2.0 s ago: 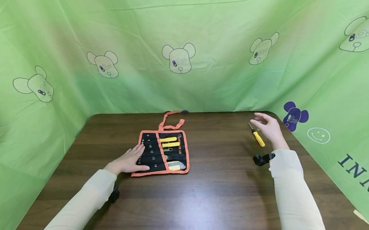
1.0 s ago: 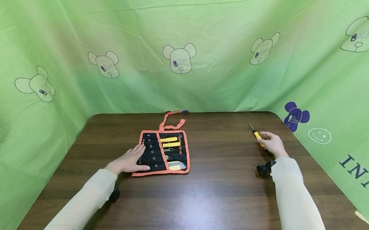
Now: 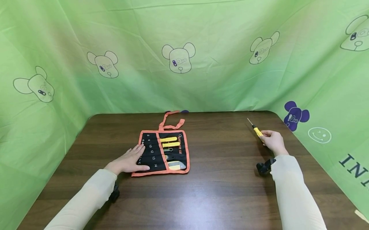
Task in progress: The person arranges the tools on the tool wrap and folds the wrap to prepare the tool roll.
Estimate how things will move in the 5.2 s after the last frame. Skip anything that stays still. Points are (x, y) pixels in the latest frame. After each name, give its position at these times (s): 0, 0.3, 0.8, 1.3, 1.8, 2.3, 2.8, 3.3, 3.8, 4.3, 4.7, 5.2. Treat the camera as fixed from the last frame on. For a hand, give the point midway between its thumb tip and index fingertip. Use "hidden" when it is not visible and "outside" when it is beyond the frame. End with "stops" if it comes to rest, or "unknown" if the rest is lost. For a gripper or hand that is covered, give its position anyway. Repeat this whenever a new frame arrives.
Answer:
yellow-handled screwdriver: (257, 130) (253, 123) (246, 113) (236, 106) (223, 100) (208, 101) (195, 105) (186, 111) (179, 122) (175, 129) (173, 132) (173, 134)
right hand: (270, 135) (268, 127) (261, 117) (252, 110) (241, 105) (225, 104) (213, 109) (204, 114) (196, 122) (192, 128) (189, 129) (190, 131)

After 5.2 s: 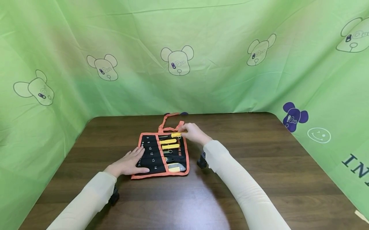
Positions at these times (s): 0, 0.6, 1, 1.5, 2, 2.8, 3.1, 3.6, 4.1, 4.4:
yellow-handled screwdriver: (172, 135) (169, 135) (167, 136) (165, 137) stops
right hand: (189, 133) (186, 132) (184, 134) (181, 135) (178, 136) (179, 135) (184, 147) (189, 167) (190, 165) (190, 162)

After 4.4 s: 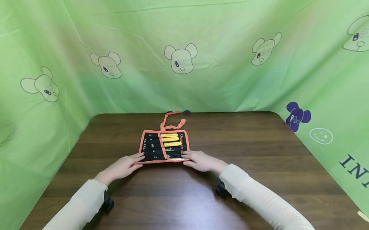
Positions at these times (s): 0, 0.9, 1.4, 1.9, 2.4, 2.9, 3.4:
left hand: (154, 161) (153, 143) (161, 148) (160, 149) (156, 140) (155, 133) unknown
right hand: (192, 160) (190, 140) (187, 149) (187, 146) (188, 138) (193, 133) unknown

